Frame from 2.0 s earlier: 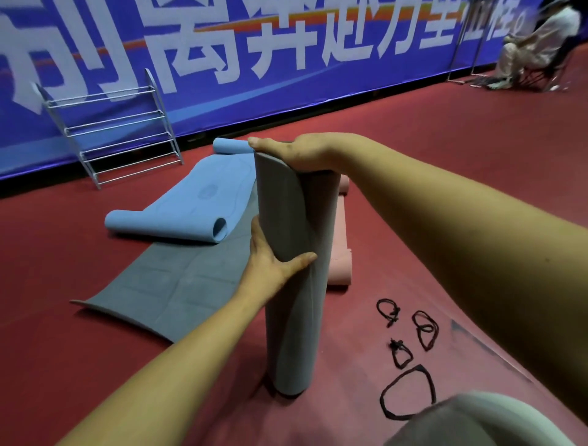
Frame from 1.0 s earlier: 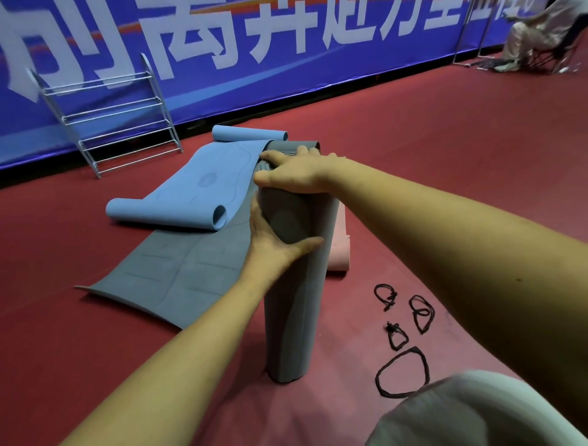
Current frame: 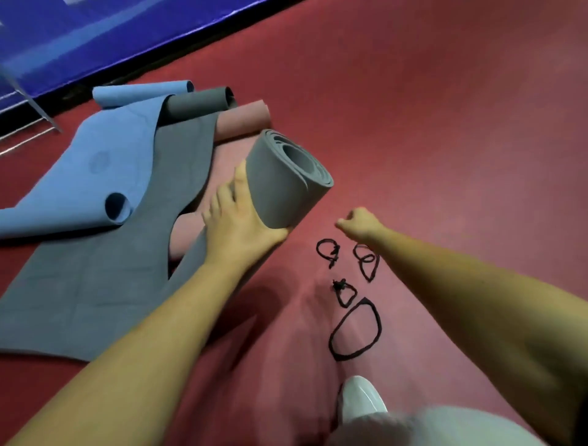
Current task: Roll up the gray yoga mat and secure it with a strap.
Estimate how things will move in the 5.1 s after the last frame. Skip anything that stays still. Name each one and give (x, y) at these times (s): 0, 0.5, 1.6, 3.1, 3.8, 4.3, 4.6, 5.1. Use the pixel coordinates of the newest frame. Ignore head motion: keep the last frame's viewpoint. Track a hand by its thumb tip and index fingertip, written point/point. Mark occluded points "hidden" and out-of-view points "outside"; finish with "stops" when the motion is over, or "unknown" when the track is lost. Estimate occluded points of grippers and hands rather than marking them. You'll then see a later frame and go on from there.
rolled gray yoga mat: (234, 241) (255, 242) (108, 299) (53, 345) outside outside outside outside
large black strap loop: (356, 330) (351, 336) (8, 285) outside outside outside outside (9, 341)
left hand: (295, 229)/(239, 164) (323, 236)/(293, 173) (152, 246)/(45, 179) (48, 322)/outside outside outside outside outside
right hand: (337, 224)/(347, 235) (333, 315)/(332, 310) (84, 174)/(69, 180) outside outside/(13, 190) outside (1, 215)/outside (103, 266)/(81, 271)

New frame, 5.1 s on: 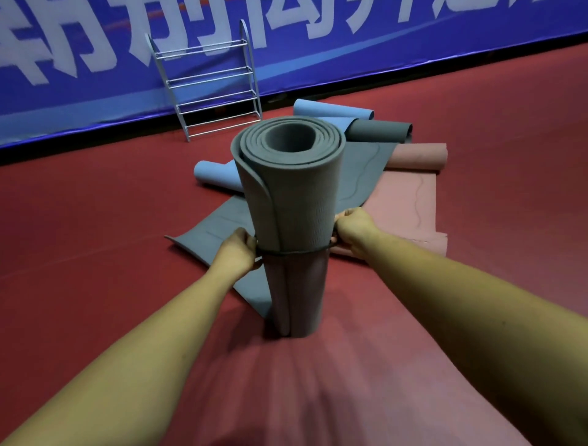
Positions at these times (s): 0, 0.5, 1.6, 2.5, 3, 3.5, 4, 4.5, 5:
rolled gray yoga mat: (293, 239) (293, 239) (293, 172) hidden outside outside outside outside outside
large black strap loop: (294, 252) (297, 270) (293, 200) hidden outside outside outside outside outside
left hand: (252, 239)/(252, 245) (260, 259)/(261, 261) (283, 193)/(274, 183) unknown
right hand: (339, 231)/(334, 227) (329, 252)/(328, 250) (301, 200)/(306, 184) unknown

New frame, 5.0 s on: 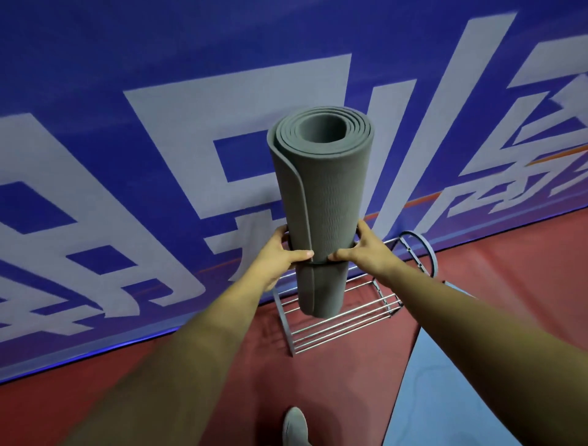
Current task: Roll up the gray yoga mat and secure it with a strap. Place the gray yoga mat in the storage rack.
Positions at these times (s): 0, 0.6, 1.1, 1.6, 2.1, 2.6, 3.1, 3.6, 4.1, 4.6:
rolled gray yoga mat: (322, 235) (306, 263) (309, 275) (307, 296) (308, 298) (306, 306) (302, 301) (305, 300) (305, 292) (305, 292)
large black strap loop: (321, 263) (321, 276) (318, 288) (321, 305) (319, 303) (320, 314) (316, 309) stops
left hand: (310, 257)/(299, 231) (321, 272)/(297, 255) (315, 280)/(298, 263) (320, 289)/(298, 282) (318, 287)/(296, 281) (314, 304)/(299, 294) (311, 297)/(294, 290) (302, 265)/(297, 275) (296, 245)/(295, 251) (329, 326)/(322, 335)
right hand: (328, 258)/(339, 226) (332, 269)/(326, 245) (327, 281)/(324, 262) (326, 299)/(322, 278) (326, 297)/(322, 277) (324, 306)/(320, 288) (322, 300)/(321, 280) (332, 262)/(338, 249) (329, 251)/(339, 239) (364, 343)/(379, 332)

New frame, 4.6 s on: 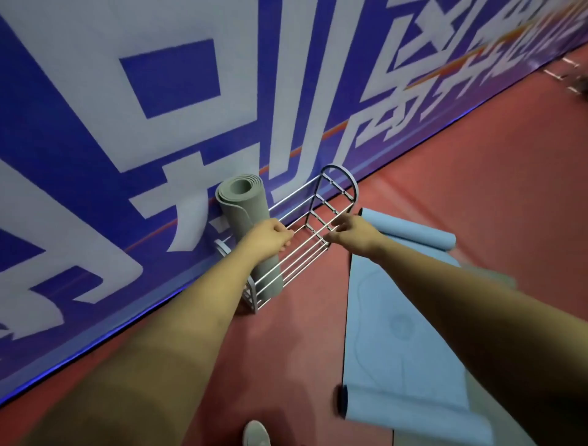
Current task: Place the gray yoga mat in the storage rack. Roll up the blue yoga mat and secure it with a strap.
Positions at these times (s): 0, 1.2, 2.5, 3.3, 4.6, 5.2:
blue yoga mat: (401, 326) (401, 326) (401, 326) (401, 326) (475, 391) (511, 438)
left hand: (291, 233)/(288, 242) outside outside outside outside outside
right hand: (323, 236)/(332, 228) outside outside outside outside outside

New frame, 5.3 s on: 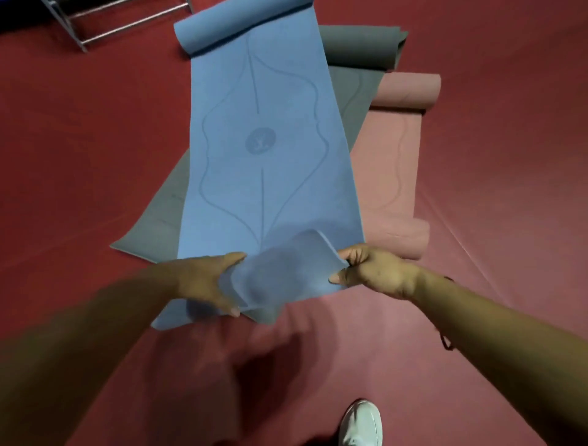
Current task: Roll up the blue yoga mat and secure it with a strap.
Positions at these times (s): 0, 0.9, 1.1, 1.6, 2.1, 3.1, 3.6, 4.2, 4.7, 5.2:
blue yoga mat: (260, 142) (269, 199) (268, 203) (265, 214) (269, 222) (263, 238) (263, 239) (264, 246) (264, 253) (264, 247)
left hand: (240, 314)/(256, 260) (310, 324)/(298, 305) (282, 310)/(276, 298) (276, 343)/(273, 331) (285, 347)/(280, 341) (273, 372)/(264, 350) (263, 375)/(260, 354) (260, 385)/(266, 357) (258, 399)/(261, 354) (263, 377)/(263, 346)
right hand: (335, 284)/(318, 279) (319, 315)/(324, 300) (319, 303)/(319, 292) (318, 316)/(313, 314) (322, 340)/(329, 334) (299, 371)/(307, 351) (305, 368)/(309, 338) (315, 376)/(315, 341) (318, 377)/(314, 360) (310, 367)/(308, 339)

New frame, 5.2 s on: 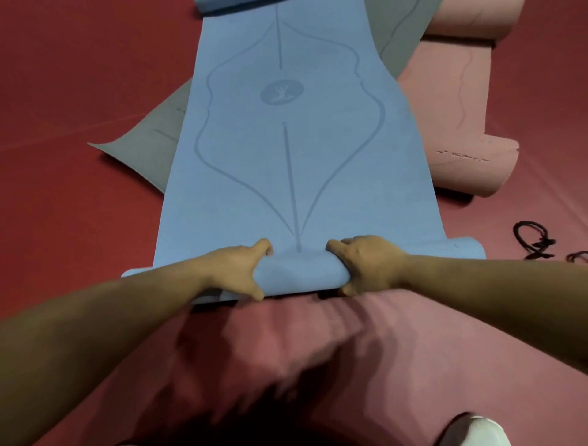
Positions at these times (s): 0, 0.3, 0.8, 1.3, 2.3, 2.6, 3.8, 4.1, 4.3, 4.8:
blue yoga mat: (285, 120) (285, 123) (287, 129) (286, 134) (285, 143) (285, 147) (283, 165) (284, 166) (285, 170) (287, 182)
left hand: (261, 296)/(267, 258) (252, 298)/(265, 235) (256, 308)/(270, 267) (269, 301)/(277, 256) (264, 298)/(275, 256) (257, 315)/(279, 246) (262, 297)/(275, 258) (258, 299)/(270, 249) (263, 308)/(266, 244) (272, 308)/(282, 261)
right hand: (334, 292)/(334, 255) (338, 281)/(333, 255) (333, 299)/(333, 261) (333, 291)/(322, 261) (334, 294)/(319, 240) (335, 286)/(322, 254) (333, 296)/(319, 242) (337, 289)/(323, 251) (334, 287)/(318, 258) (345, 310)/(327, 256)

